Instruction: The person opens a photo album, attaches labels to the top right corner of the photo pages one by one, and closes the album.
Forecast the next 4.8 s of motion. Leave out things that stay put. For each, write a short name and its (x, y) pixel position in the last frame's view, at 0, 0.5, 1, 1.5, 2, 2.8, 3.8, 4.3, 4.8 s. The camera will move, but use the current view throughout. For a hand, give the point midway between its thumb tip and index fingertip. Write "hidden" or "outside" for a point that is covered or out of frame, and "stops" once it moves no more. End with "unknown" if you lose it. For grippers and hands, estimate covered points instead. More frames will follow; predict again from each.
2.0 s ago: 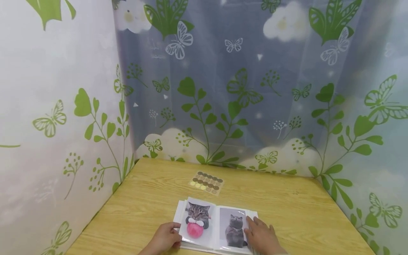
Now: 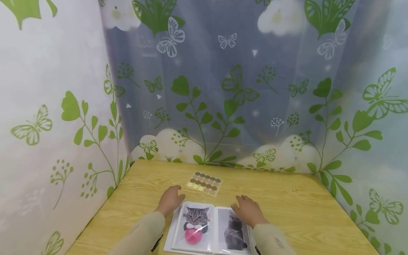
sheet of round stickers: (204, 183) (204, 183) (204, 183) (204, 183) (205, 184) (219, 194) (219, 195) (219, 195) (219, 190)
left hand: (184, 188) (192, 187) (194, 189) (194, 189) (194, 189) (193, 190) (204, 195) (204, 194) (210, 189)
right hand: (233, 196) (218, 193) (209, 194) (210, 194) (210, 194) (228, 197) (233, 203) (234, 203) (229, 200)

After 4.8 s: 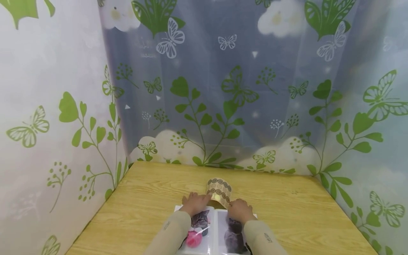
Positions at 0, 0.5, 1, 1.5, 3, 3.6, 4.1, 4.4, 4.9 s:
left hand: (209, 191) (204, 192) (207, 193) (210, 187) (207, 183) (203, 183) (208, 188) (207, 185) (208, 189)
right hand: (228, 202) (230, 204) (228, 204) (227, 202) (228, 191) (229, 189) (227, 190) (226, 193) (229, 189)

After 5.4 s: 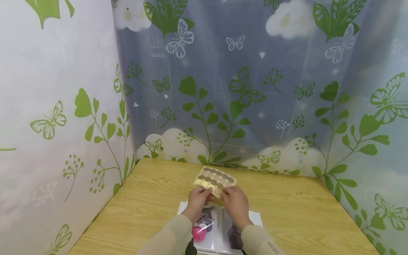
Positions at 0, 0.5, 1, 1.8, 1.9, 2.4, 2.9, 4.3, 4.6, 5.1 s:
sheet of round stickers: (215, 182) (214, 181) (209, 181) (208, 181) (208, 181) (207, 183) (208, 182) (170, 191) stops
round tan sticker: hidden hidden hidden hidden hidden (219, 197) (222, 194) (233, 198) (232, 198) (229, 199)
left hand: (212, 187) (215, 189) (217, 189) (216, 189) (216, 190) (217, 190) (214, 190) (170, 194) (176, 192) (197, 203)
right hand: (221, 188) (218, 190) (218, 191) (218, 191) (217, 192) (220, 192) (223, 190) (233, 193) (232, 193) (229, 195)

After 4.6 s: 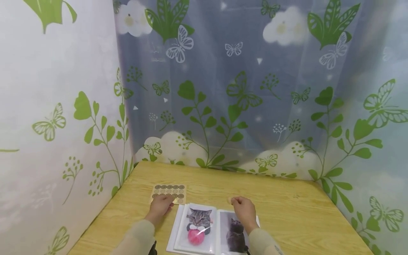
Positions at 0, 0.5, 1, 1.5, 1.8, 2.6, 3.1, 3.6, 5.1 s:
round tan sticker: (230, 200) (227, 202) (222, 205) (213, 206) (211, 206) (209, 211) (209, 212) hidden (209, 212)
left hand: (175, 195) (195, 205) (201, 227) (200, 230) unknown
right hand: (231, 196) (228, 197) (221, 199) (214, 201) (211, 201) (210, 210) (207, 215) (204, 212) (208, 217)

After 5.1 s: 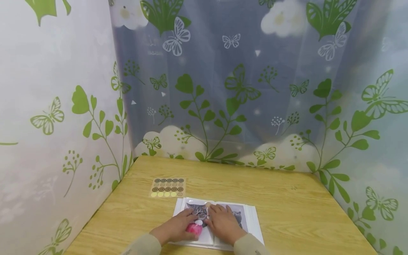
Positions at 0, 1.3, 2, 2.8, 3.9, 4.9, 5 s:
right hand: (207, 210) (201, 207) (204, 210) (207, 209) (224, 208) (239, 212) (238, 213)

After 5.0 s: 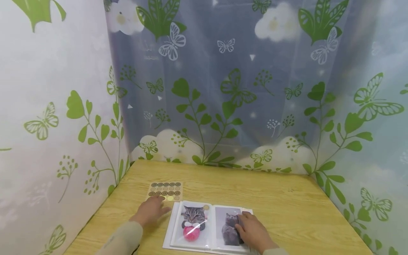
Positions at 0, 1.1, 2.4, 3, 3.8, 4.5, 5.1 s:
sheet of round stickers: (164, 191) (166, 191) (164, 189) (169, 178) (183, 176) (198, 181) (214, 184)
left hand: (169, 199) (158, 190) (160, 191) (164, 181) (178, 179) (193, 183) (207, 187)
right hand: (235, 216) (235, 217) (236, 217) (236, 218) (235, 214) (231, 206) (228, 196)

